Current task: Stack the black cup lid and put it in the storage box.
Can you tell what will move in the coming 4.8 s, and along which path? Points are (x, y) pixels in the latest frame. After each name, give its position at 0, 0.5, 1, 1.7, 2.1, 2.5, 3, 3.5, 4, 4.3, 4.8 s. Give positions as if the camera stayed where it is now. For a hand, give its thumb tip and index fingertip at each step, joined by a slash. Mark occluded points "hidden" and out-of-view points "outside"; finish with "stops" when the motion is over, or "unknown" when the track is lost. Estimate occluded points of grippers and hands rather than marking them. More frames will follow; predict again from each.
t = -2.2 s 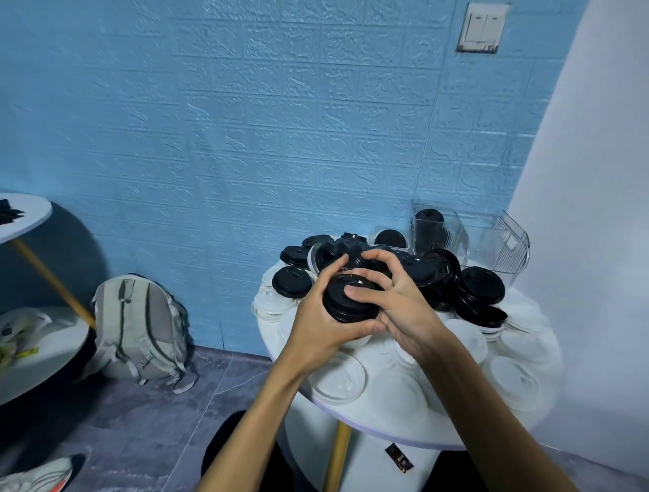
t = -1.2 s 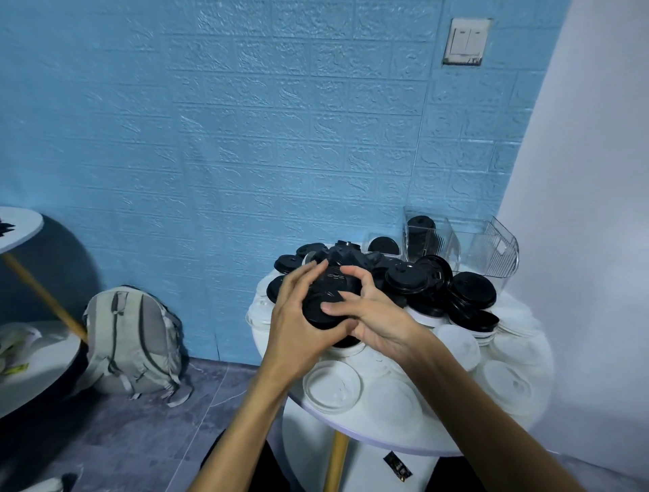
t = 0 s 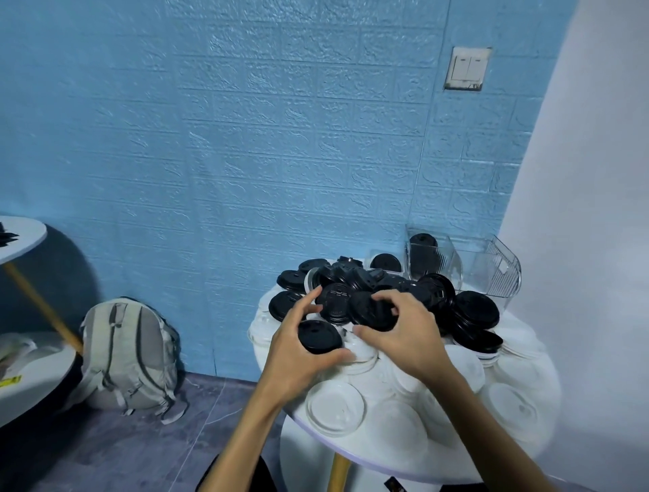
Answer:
stack of black cup lids: (319, 337) (325, 330) (301, 327) (303, 326) (314, 326) (284, 323) (248, 322) (265, 319) (311, 317) (328, 318) (342, 315)
black cup lid: (371, 310) (328, 324) hidden hidden hidden hidden hidden hidden hidden hidden hidden
black cup lid: (337, 302) (337, 302) (337, 302) (341, 283) (317, 316) hidden hidden hidden hidden hidden hidden
black cup lid: (285, 305) (285, 305) (285, 305) (285, 305) (285, 305) (285, 305) (283, 308) (298, 264) (317, 307) hidden hidden
black cup lid: (417, 295) (417, 295) (417, 295) (417, 295) (417, 295) (417, 295) (417, 295) (417, 295) (417, 295) (397, 281) (411, 294)
left hand: (357, 358)/(324, 288) (356, 354)/(333, 287) (334, 340)/(312, 301) (335, 341)/(299, 283) (349, 350)/(312, 278) (315, 338)/(291, 312) (282, 335)/(252, 315) (296, 331)/(268, 306) (335, 342)/(313, 284) (361, 331)/(331, 303) (376, 330)/(344, 298)
right hand: (352, 329)/(369, 298) (323, 332)/(322, 313) (341, 323)/(347, 309) (324, 307)/(334, 265) (305, 341)/(309, 301) (278, 316)/(290, 282) (277, 330)/(275, 289) (285, 272)/(293, 256) (296, 331)/(307, 301) (381, 279)/(377, 263) (407, 309)/(399, 280)

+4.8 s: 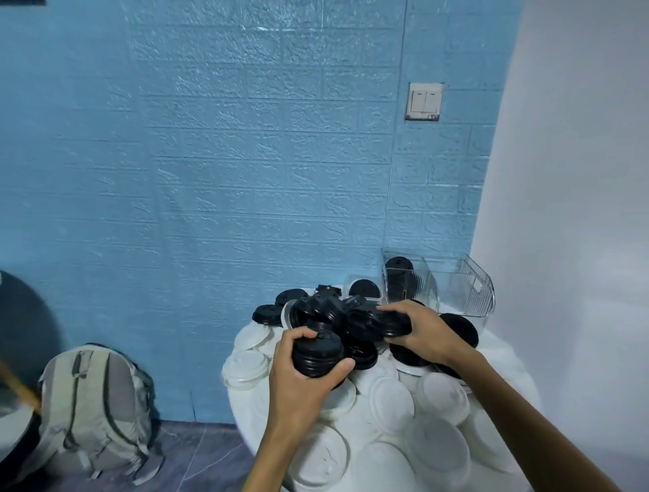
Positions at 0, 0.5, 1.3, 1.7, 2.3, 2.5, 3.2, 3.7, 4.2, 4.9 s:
stack of black cup lids: (317, 354) (336, 352) (325, 341) (313, 347) (322, 347) (331, 347) (338, 342) (338, 344) (343, 350) (356, 350)
black cup lid: (389, 323) (353, 328) hidden hidden hidden hidden hidden hidden hidden hidden
black cup lid: hidden hidden (374, 321) (367, 334) (367, 305) (364, 309) (343, 328) hidden hidden hidden
left hand: (353, 367)/(319, 335) (376, 370)/(331, 318) (351, 347)/(324, 319) (338, 354)/(312, 327) (349, 356)/(325, 327) (361, 356)/(329, 316) (373, 352)/(336, 304) (366, 343)/(335, 311) (341, 343)/(345, 315) (388, 350)/(367, 316)
right hand: (386, 340)/(376, 309) (382, 341)/(342, 311) (362, 331)/(365, 304) (353, 348)/(361, 339) (374, 303)/(372, 290) (369, 298)/(356, 297) (335, 319)/(336, 317) (326, 331)/(322, 326) (330, 336)/(331, 323) (344, 333)/(343, 321)

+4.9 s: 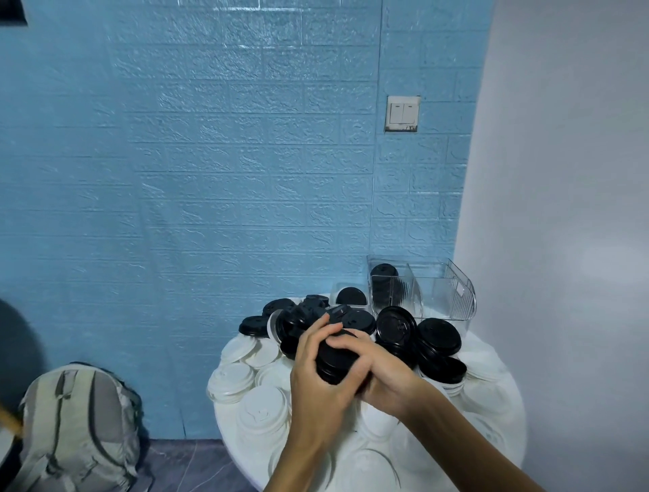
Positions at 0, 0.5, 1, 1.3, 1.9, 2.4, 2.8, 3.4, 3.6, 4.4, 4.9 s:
black cup lid: (396, 326) (397, 323) (426, 330) (359, 329) hidden hidden hidden hidden hidden hidden hidden
black cup lid: hidden (395, 365) (395, 365) (395, 365) (395, 365) (392, 357) (388, 327) (354, 334) (344, 346) hidden hidden
left hand: (367, 357)/(347, 324) (370, 374)/(336, 335) (378, 387)/(341, 339) (381, 384)/(330, 318) (368, 375)/(342, 341) (357, 376)/(335, 352) (366, 374)/(336, 333) (380, 386)/(334, 315) (374, 377)/(334, 320) (370, 364)/(344, 325) (371, 371)/(342, 340)
right hand: (326, 342)/(327, 330) (383, 330)/(395, 309) (420, 342)/(423, 319) (365, 327)/(361, 310) (355, 330)/(364, 330) (385, 351)/(385, 337) (377, 313)/(373, 297) (343, 342)/(351, 329) (341, 352)/(344, 342) (341, 342)/(331, 321) (351, 338)/(344, 320)

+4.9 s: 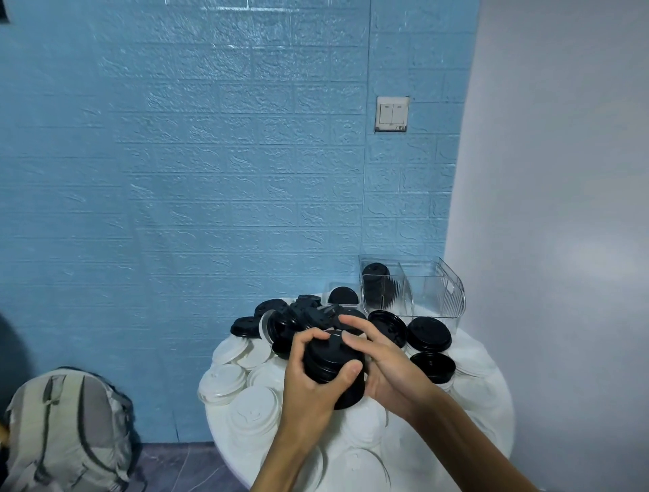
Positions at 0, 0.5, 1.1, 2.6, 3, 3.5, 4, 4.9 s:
stack of black cup lids: (333, 358) (331, 356) (334, 358) (357, 349) (356, 343) (357, 345) (337, 341) (338, 339)
black cup lid: (433, 367) (429, 369) (427, 343) hidden hidden hidden hidden hidden
black cup lid: (429, 334) (429, 334) (429, 334) (429, 334) (423, 328) (393, 313) (345, 334) hidden
black cup lid: hidden hidden hidden hidden hidden hidden (437, 340) (425, 331)
left hand: (361, 370)/(332, 339) (356, 365)/(330, 336) (363, 368)/(333, 338) (385, 362)/(358, 321) (382, 350)/(355, 316) (390, 358)/(357, 319) (373, 353)/(320, 323) (366, 351)/(331, 318)
right hand: (341, 337)/(334, 320) (412, 358)/(434, 339) (419, 344)/(437, 366) (367, 308)/(378, 311) (406, 344)/(418, 321) (375, 326)/(381, 297) (353, 334)/(343, 318) (408, 339)/(430, 330)

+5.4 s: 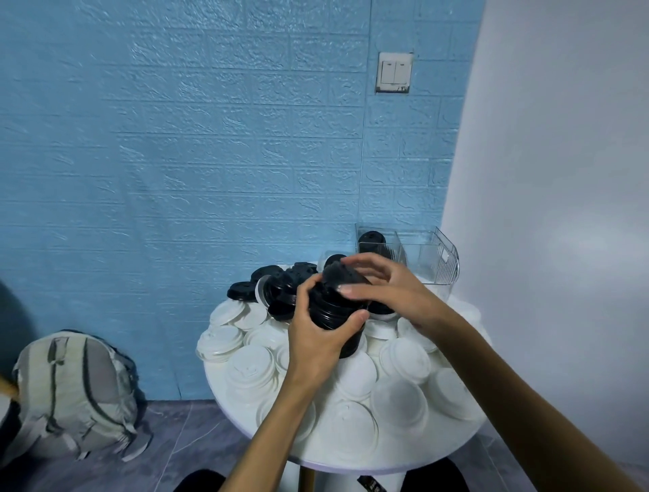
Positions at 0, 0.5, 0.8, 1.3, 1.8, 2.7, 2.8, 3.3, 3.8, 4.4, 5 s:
stack of black cup lids: (335, 305) (326, 306) (319, 301) (321, 303) (330, 302) (318, 301) (312, 300) (308, 304) (312, 303) (329, 305) (324, 303)
black cup lid: (345, 278) (327, 291) hidden hidden hidden hidden hidden hidden hidden hidden hidden
black cup lid: (380, 306) (380, 306) (375, 299) (393, 276) (331, 286) hidden hidden hidden hidden hidden hidden
black cup lid: hidden hidden hidden (379, 307) (379, 307) (379, 307) (379, 307) (376, 304) (381, 292) (345, 278) (326, 285)
left hand: (365, 314)/(328, 276) (357, 317)/(318, 277) (351, 311)/(309, 272) (352, 315)/(311, 274) (360, 318)/(312, 268) (347, 309)/(308, 271) (341, 310)/(302, 272) (337, 313)/(298, 274) (342, 313)/(303, 273) (357, 317)/(322, 275) (356, 315)/(319, 275)
right hand: (344, 295)/(342, 266) (337, 276)/(334, 272) (365, 311)/(376, 299) (385, 282)/(392, 283) (325, 276)/(326, 272) (341, 264)/(338, 264) (369, 273)/(373, 268) (360, 313)/(380, 310) (369, 307)/(386, 278) (338, 296)/(337, 235) (313, 287)/(314, 264)

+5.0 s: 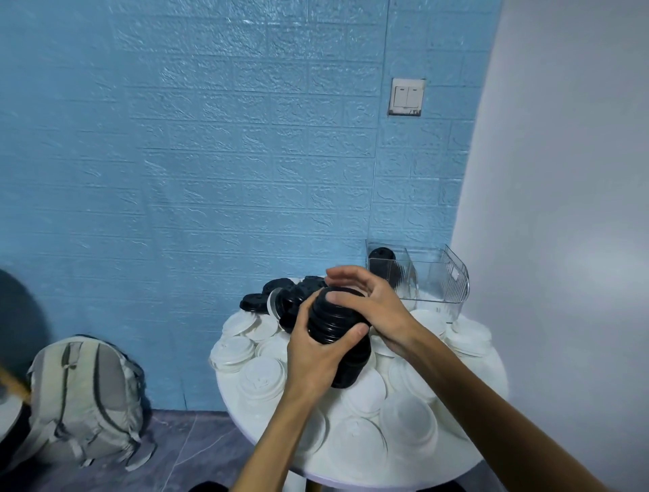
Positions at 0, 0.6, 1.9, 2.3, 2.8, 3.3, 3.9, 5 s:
stack of black cup lids: (337, 318) (334, 286) (386, 243) (390, 225) (387, 233) (389, 238) (391, 242) (389, 244)
left hand: (368, 331)/(332, 291) (354, 291)/(322, 258) (381, 209)/(386, 223) (388, 198)/(386, 208) (379, 207)/(382, 214) (375, 214)/(376, 219) (378, 222)/(381, 225) (386, 229)/(384, 226)
right hand: (327, 301)/(328, 279) (348, 260)/(329, 269) (393, 212)/(390, 215) (391, 195)/(389, 202) (392, 208)/(388, 212) (393, 212)/(388, 220) (392, 225)/(382, 232) (396, 230)/(393, 236)

